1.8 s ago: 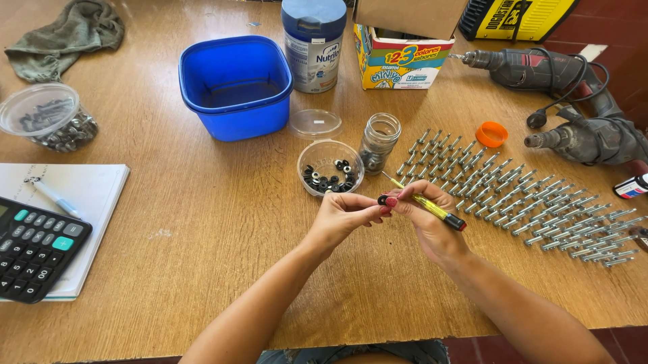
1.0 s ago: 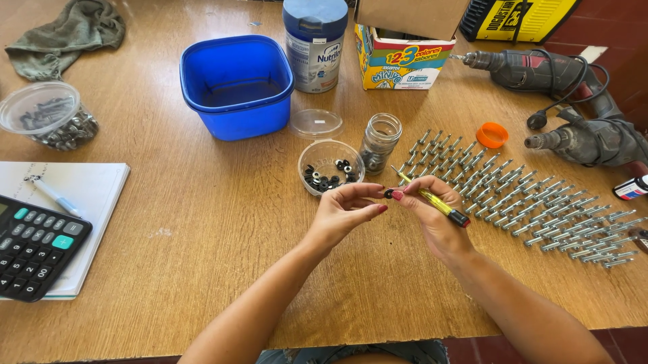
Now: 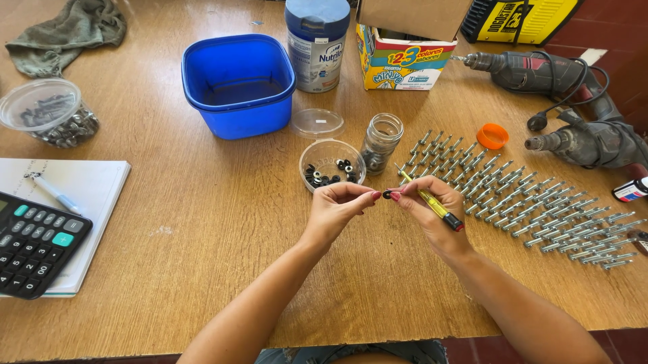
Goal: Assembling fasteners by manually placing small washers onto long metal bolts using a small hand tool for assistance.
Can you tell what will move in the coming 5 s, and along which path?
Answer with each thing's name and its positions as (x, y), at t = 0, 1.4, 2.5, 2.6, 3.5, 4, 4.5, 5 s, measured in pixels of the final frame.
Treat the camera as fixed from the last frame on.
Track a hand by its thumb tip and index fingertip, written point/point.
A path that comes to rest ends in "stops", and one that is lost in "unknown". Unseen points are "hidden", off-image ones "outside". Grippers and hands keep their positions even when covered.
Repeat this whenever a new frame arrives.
yellow screwdriver with black cap: (433, 203) (436, 210) (443, 213) (443, 213) (443, 211) (446, 213) stops
small black washer: (387, 194) (370, 187) (382, 194) (381, 194) (380, 195) (384, 199) stops
left hand: (379, 195)/(375, 190) (365, 185)/(372, 177) (380, 201)/(381, 188) (381, 201)/(382, 188) (379, 203)/(381, 190) (382, 206)/(383, 193) (382, 206)/(384, 193) (385, 210)/(387, 194)
right hand: (392, 195)/(402, 193) (416, 206)/(416, 182) (418, 198)/(406, 202) (417, 197)/(405, 201) (420, 196)/(406, 200) (422, 198)/(409, 204) stops

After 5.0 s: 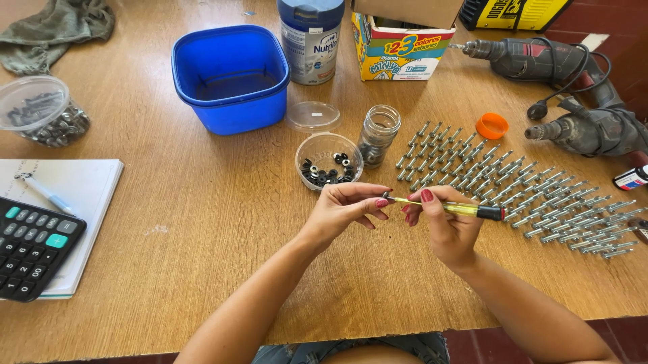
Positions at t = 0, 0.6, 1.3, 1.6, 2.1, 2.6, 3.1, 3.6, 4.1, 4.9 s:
yellow screwdriver with black cap: (452, 207) (417, 214) (416, 132) (418, 143) (445, 195) (446, 210) (444, 217) (449, 219) (427, 235) (431, 231)
small black washer: (386, 195) (390, 195) (319, 144) hidden hidden hidden hidden hidden hidden hidden
small black washer: hidden hidden hidden hidden hidden (360, 184) (374, 202) (378, 205) (384, 210) (382, 209)
left hand: (385, 204)/(387, 188) (384, 205)/(388, 192) (321, 152)/(316, 138) (333, 171)/(331, 166) (336, 174)/(329, 161) (366, 195)/(365, 180) (370, 206)/(376, 195) (374, 210)/(382, 203) (377, 212)/(378, 206) (381, 212)/(376, 209)
right hand: (425, 192)/(411, 198) (390, 200)/(391, 191) (395, 116)/(400, 114) (402, 128)/(400, 125) (425, 178)/(425, 171) (419, 198)/(419, 182) (410, 209)/(414, 208) (414, 210)/(419, 210) (385, 219)/(395, 214) (389, 214)/(398, 213)

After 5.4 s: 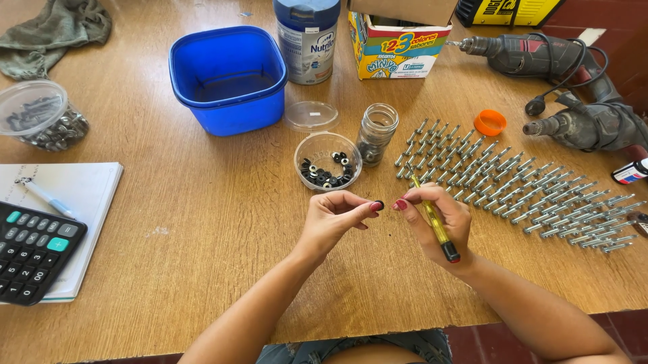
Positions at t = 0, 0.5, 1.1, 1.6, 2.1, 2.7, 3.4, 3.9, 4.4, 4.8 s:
yellow screwdriver with black cap: (435, 221) (421, 228) (416, 232) (445, 217) (446, 222) (450, 211) (447, 213) (447, 213) (449, 210) (435, 233)
left hand: (378, 207)/(374, 204) (379, 208)/(377, 203) (374, 202)/(373, 193) (370, 202)/(374, 188) (379, 212)/(381, 197) (382, 214)/(382, 199) (381, 214)/(382, 201) (381, 217)/(383, 203) (383, 216)/(384, 202) (374, 203)/(373, 191)
right hand: (399, 203)/(405, 201) (384, 211)/(391, 206) (389, 210)/(387, 209) (413, 208)/(409, 204) (408, 207)/(402, 215) (414, 199)/(405, 211) (406, 204)/(398, 213) (408, 203)/(400, 214) (409, 200)/(401, 213) (401, 212)/(396, 206)

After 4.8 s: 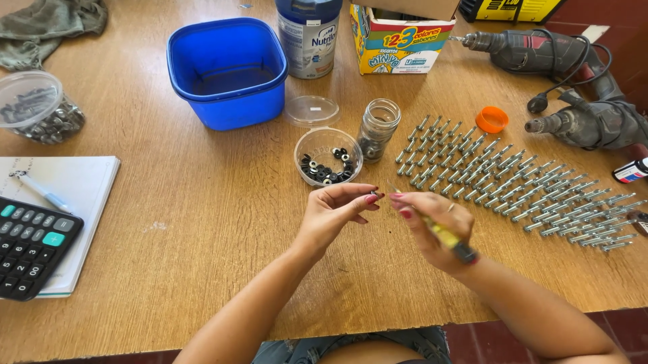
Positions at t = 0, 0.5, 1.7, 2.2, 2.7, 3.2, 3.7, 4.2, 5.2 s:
yellow screwdriver with black cap: (437, 230) (414, 230) (429, 197) (432, 199) (429, 201) (429, 203) (428, 201) (428, 201) (444, 197)
left hand: (375, 199)/(375, 187) (380, 203)/(380, 194) (323, 166)/(324, 160) (330, 174)/(327, 168) (331, 158)/(330, 155) (322, 163)/(323, 165) (327, 162)/(328, 165) (328, 161)/(328, 164) (361, 173)/(359, 156)
right hand: (403, 208)/(398, 203) (382, 203)/(384, 204) (411, 181)/(408, 175) (414, 181)/(409, 176) (409, 184)/(406, 179) (409, 185)/(405, 179) (408, 185)/(404, 180) (407, 184)/(403, 179) (413, 179)/(415, 168)

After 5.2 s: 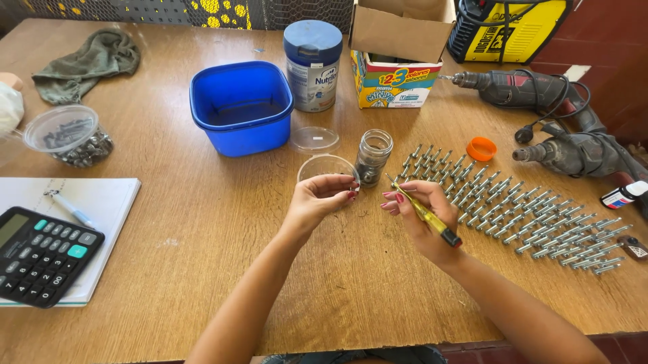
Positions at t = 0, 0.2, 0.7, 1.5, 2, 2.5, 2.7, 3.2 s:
yellow screwdriver with black cap: (426, 214) (422, 197) (419, 215) (423, 213) stops
small black washer: (355, 186) (353, 184) (361, 200) (367, 212) (369, 212) stops
left hand: (354, 194)/(352, 179) (348, 190)/(349, 179) (357, 203)/(361, 192) (368, 217)/(368, 202) (370, 219)/(370, 203) stops
right hand: (398, 198)/(401, 189) (392, 193)/(389, 188) (389, 209)/(391, 201) (394, 206)/(386, 208) stops

